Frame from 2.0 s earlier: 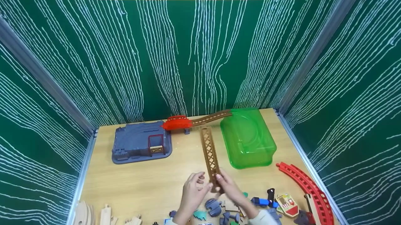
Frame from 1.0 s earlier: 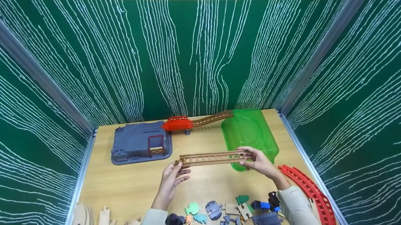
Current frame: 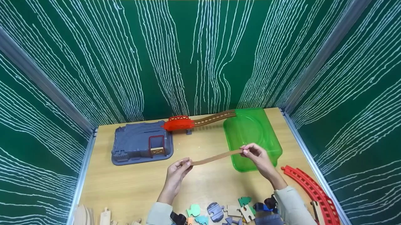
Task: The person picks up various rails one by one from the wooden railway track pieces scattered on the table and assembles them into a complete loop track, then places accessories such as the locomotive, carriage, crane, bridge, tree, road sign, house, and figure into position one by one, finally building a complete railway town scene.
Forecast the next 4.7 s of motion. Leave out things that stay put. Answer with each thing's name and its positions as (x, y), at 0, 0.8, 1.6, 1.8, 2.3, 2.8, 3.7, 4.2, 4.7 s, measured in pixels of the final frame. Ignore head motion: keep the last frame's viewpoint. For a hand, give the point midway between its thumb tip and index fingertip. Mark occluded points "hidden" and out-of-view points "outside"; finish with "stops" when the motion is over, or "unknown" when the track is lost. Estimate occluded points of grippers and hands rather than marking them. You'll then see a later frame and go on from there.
brown lattice ramp track: (217, 157) (215, 154) (220, 154) (221, 155) (221, 156) (220, 153) (225, 153) (217, 153) (223, 155)
left hand: (198, 159) (202, 158) (207, 157) (207, 158) (208, 160) (205, 146) (227, 157) (217, 158) (218, 161)
right hand: (252, 150) (248, 147) (249, 147) (249, 147) (251, 147) (248, 158) (213, 167) (248, 146) (250, 143)

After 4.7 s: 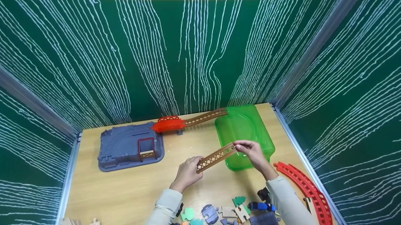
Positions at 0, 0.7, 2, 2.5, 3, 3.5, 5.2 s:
brown lattice ramp track: (216, 157) (224, 155) (224, 154) (223, 155) (223, 156) (224, 156) (215, 158)
left hand: (212, 163) (218, 158) (217, 155) (216, 156) (215, 158) (216, 158) (174, 220)
right hand: (244, 144) (252, 146) (252, 148) (250, 146) (251, 149) (250, 153) (247, 159)

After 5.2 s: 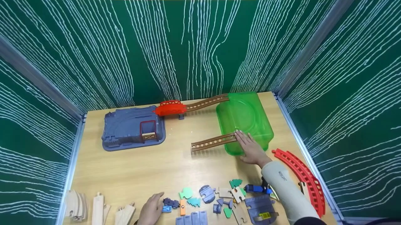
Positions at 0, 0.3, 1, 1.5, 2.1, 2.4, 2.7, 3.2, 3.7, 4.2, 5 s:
gray track support block: (203, 218) (203, 218) (205, 205) (207, 196) (183, 158) (186, 152) (189, 148) stops
left hand: (173, 197) (195, 205) (217, 211) (216, 196) (192, 155) (194, 149) (196, 145) (201, 145) stops
right hand: (246, 144) (245, 144) (245, 144) (245, 144) (245, 144) (245, 144) (245, 143) (244, 143) (235, 137) (219, 139) (218, 139)

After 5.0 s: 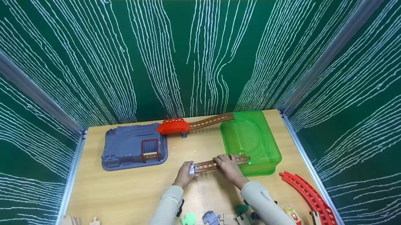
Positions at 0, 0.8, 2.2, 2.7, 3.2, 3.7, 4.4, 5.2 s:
left hand: (203, 167) (207, 166) (207, 167) (206, 167) (205, 164) (205, 163) (160, 173) (153, 224)
right hand: (223, 161) (224, 161) (223, 163) (224, 163) (223, 164) (223, 163) (228, 165) (271, 197)

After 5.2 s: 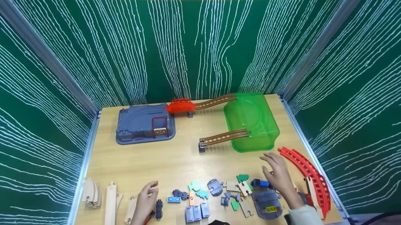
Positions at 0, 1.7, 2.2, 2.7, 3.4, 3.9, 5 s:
straight wooden track: (111, 204) (111, 204) (112, 203) (113, 199) (163, 171) (194, 166) (182, 146)
left hand: (165, 182) (115, 217) (122, 219) (122, 213) (163, 175) (190, 168) (184, 144)
right hand: (269, 160) (274, 183) (272, 185) (270, 184) (248, 172) (222, 158) (210, 138)

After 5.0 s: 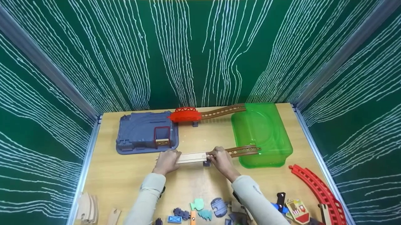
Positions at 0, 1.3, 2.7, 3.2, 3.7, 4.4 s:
gray track support block: hidden hidden hidden (178, 188) (148, 171) (154, 163)
left hand: (187, 160) (185, 158) outside (187, 187) (158, 166) (165, 160)

